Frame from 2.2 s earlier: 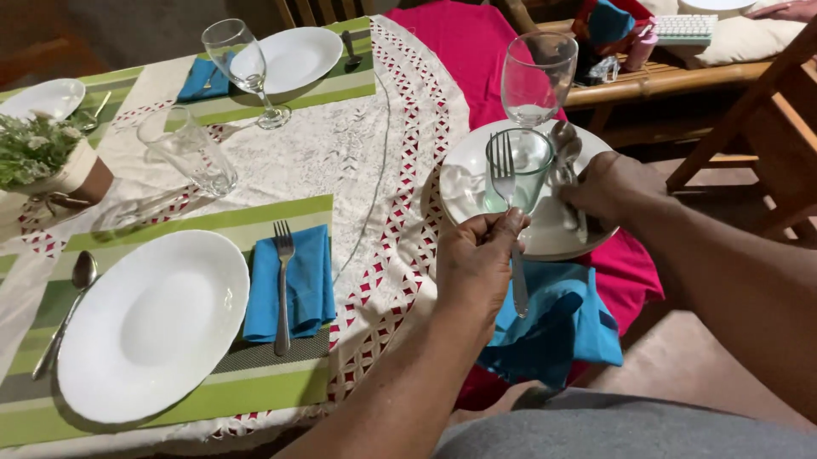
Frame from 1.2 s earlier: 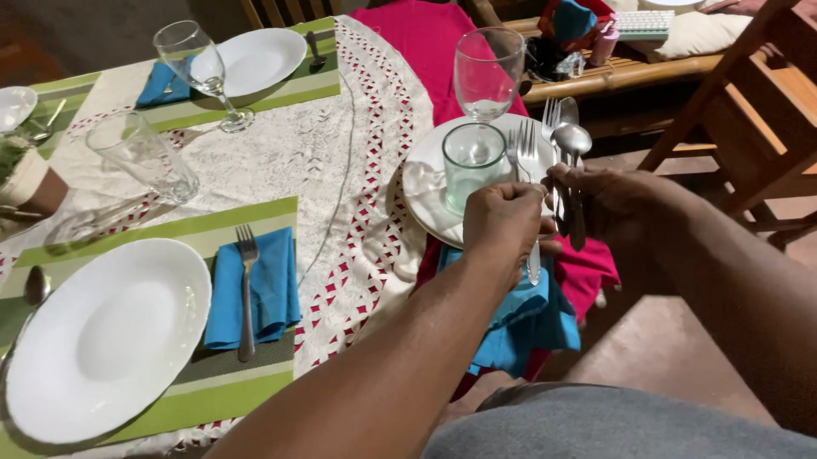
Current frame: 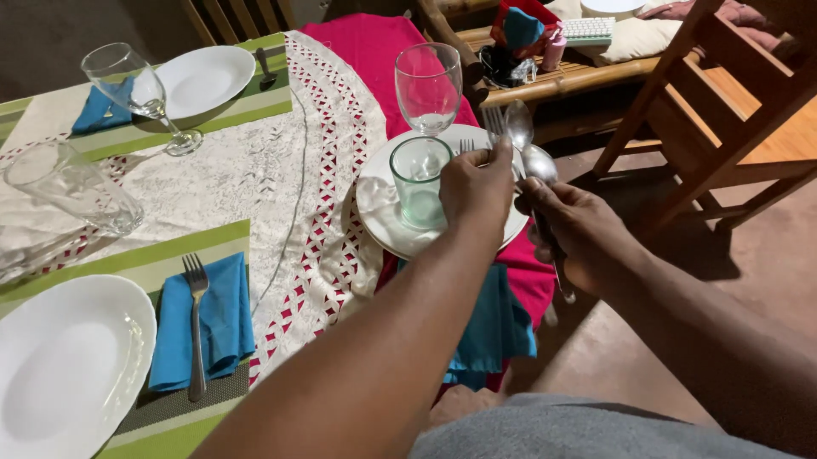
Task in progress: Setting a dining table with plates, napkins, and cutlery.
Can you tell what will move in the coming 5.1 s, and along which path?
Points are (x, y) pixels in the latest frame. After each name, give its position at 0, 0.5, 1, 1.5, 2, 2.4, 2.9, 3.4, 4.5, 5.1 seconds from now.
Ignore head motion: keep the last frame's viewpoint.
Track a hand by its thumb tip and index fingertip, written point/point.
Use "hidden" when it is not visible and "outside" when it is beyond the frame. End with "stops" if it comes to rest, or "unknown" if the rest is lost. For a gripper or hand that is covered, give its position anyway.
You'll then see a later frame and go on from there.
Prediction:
large silver fork: (512, 166) (458, 120) (534, 249) (528, 218) (510, 210) (509, 210) (482, 222) (412, 177) outside hidden
bunch of silver spoons: (541, 198) (531, 199) (545, 148) (537, 133) (536, 151) (513, 154) (497, 149) hidden hidden hidden
left hand: (502, 144)/(496, 163) (415, 40)/(424, 65) (520, 200)/(529, 209) (535, 197)/(544, 209) (520, 197)/(531, 211) (493, 213)/(535, 232) (478, 227)/(501, 230) (424, 181)/(421, 173) outside unknown
right hand: (534, 182)/(520, 195) (533, 198)/(520, 218) (536, 140)/(535, 145) (535, 140)/(538, 147) (533, 156)/(538, 168) (532, 155)/(544, 153) (522, 156)/(524, 163) (506, 131)/(496, 140) outside unknown

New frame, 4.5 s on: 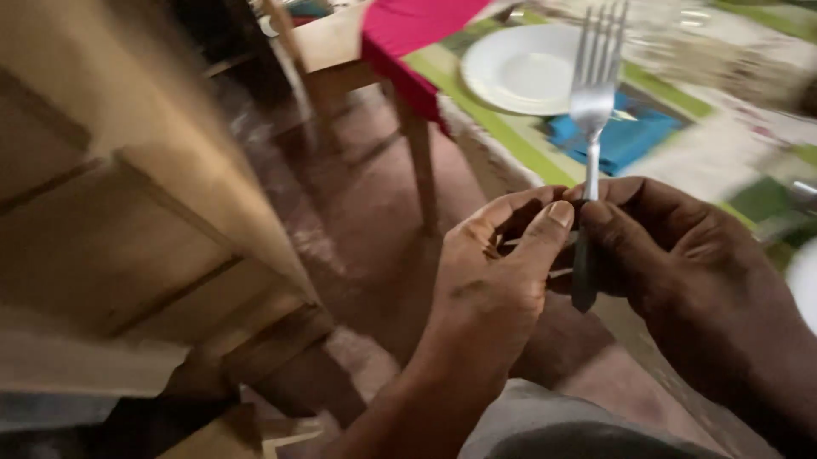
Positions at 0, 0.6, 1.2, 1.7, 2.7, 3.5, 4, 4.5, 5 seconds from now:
large silver fork: (592, 163) outside outside outside outside outside outside outside outside
left hand: (561, 205)/(575, 200) outside outside outside outside outside outside outside outside
right hand: (591, 213)/(572, 226) outside outside outside outside outside outside outside outside

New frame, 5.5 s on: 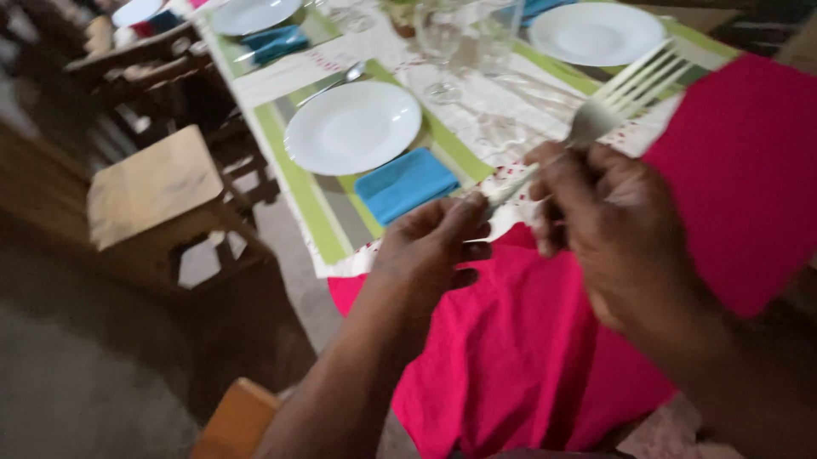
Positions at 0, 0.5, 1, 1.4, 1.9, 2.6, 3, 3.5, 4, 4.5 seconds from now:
large silver fork: (562, 147) (506, 209) (521, 243) (489, 175) (387, 114) (387, 140) (404, 158) (397, 151) (408, 146) (415, 137)
left hand: (469, 198)/(484, 218) (451, 235)/(463, 254) (483, 276)/(493, 298) (458, 208)/(471, 227) (376, 155)/(388, 169) (388, 176)/(383, 190) (400, 185)/(391, 194) (395, 195)/(385, 197) (337, 71)/(336, 81) (369, 131)/(362, 154)
right hand: (552, 151)/(532, 165) (491, 221)/(481, 236) (520, 238)/(509, 256) (497, 176)/(490, 188) (415, 121)/(414, 138) (422, 154)/(432, 168) (433, 173)/(446, 179) (429, 174)/(442, 180) (443, 169)/(462, 179) (471, 165)/(478, 173)

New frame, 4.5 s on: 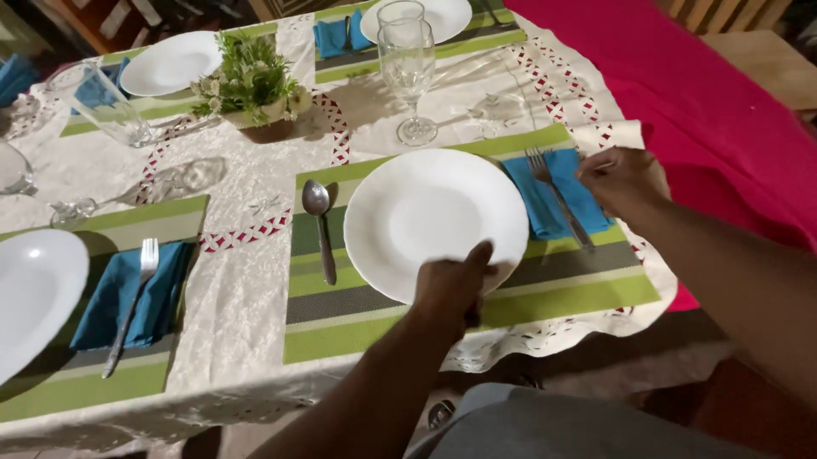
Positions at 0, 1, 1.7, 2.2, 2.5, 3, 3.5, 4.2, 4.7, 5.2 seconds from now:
folded blue napkin: (557, 194) (557, 194) (544, 189) (544, 191) (548, 198) (586, 185) stops
silver spoon: (323, 231) (323, 231) (323, 231) (323, 231) (323, 231) (329, 225) (330, 219) (340, 229) (358, 235) (360, 230)
left hand: (489, 248)/(488, 278) (415, 294)/(434, 331) (472, 216)/(466, 216) (535, 233)/(547, 221) (541, 227)/(544, 222) (336, 240)/(319, 240) (333, 239)/(328, 245) (339, 245)/(334, 250) (356, 254)/(337, 266) (363, 252)/(336, 269)
right hand: (576, 176)/(577, 178) (578, 181)/(595, 196) (581, 207)/(597, 216) (592, 212)/(592, 213) (586, 215)/(590, 214) (440, 222)/(460, 224) (377, 281)/(390, 260) (393, 281)/(393, 256) (422, 283)/(405, 254) (424, 284)/(410, 254)

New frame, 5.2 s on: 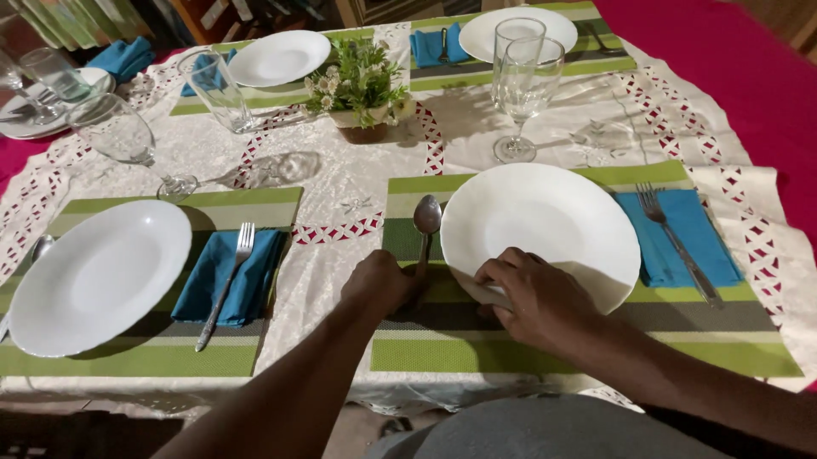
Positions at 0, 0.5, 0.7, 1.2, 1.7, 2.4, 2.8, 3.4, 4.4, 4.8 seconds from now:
silver spoon: (425, 246) (427, 247) (437, 234) stops
folded blue napkin: (230, 277) (230, 277) (230, 277) (243, 281) (241, 265) (250, 272) (254, 270) (208, 256) (190, 263) (190, 263)
silver fork: (227, 286) (227, 286) (227, 286) (227, 286) (227, 286) (227, 286) (227, 286) (225, 281) (176, 283) (149, 256)
left hand: (427, 269)/(394, 282) (425, 275)/(395, 290) (356, 270)/(343, 280) (236, 266)/(218, 268) (227, 254)/(217, 269) (211, 221)/(214, 222) (215, 222)/(215, 220) (164, 313)/(170, 301) (70, 322)/(66, 315) outside
right hand: (494, 315)/(482, 280) (488, 300)/(486, 277) (450, 274)/(464, 264) (311, 248)/(323, 235) (250, 238)/(285, 235) (271, 240)/(287, 202) (280, 237)/(289, 225) (232, 284)/(248, 296) (182, 262)/(217, 280) (49, 288)/(86, 297)

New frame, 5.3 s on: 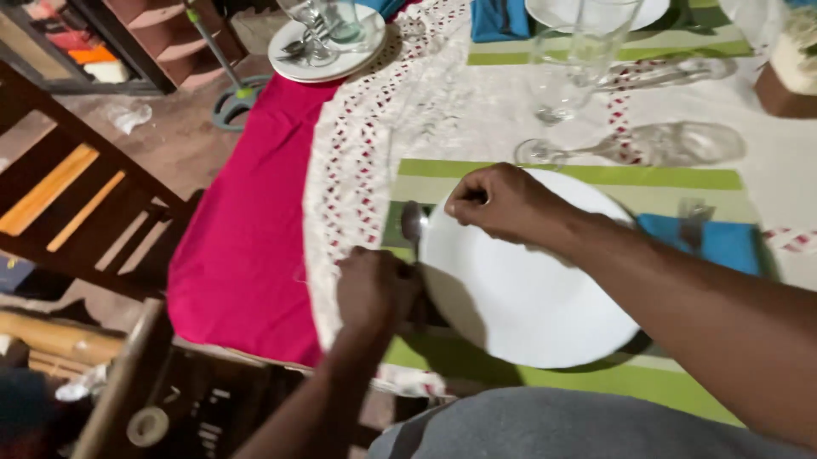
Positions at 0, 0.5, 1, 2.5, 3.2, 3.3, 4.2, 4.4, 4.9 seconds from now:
silver spoon: (416, 258) (413, 257) (423, 267) (423, 267) (423, 267) (423, 267) (423, 267) (423, 267) (450, 270)
tall clear drinking glass: (600, 38) (600, 38) (600, 38) (586, 14) (604, 7) outside outside outside outside
left hand: (416, 273)/(408, 275) (416, 263)/(398, 259) (394, 237)/(379, 241) (578, 19)/(568, 7) (572, 15)/outside outside (547, 24)/(547, 66) (458, 55)/(457, 86) (449, 247)/(429, 251)
right hand: (447, 210)/(453, 217) (490, 235)/(490, 237) (604, 173)/(634, 157) (573, 100)/(634, 48) (560, 91)/(626, 33) (560, 90)/(624, 35) (557, 94)/(609, 67) (590, 99)/(620, 73) (687, 222)/(688, 219)

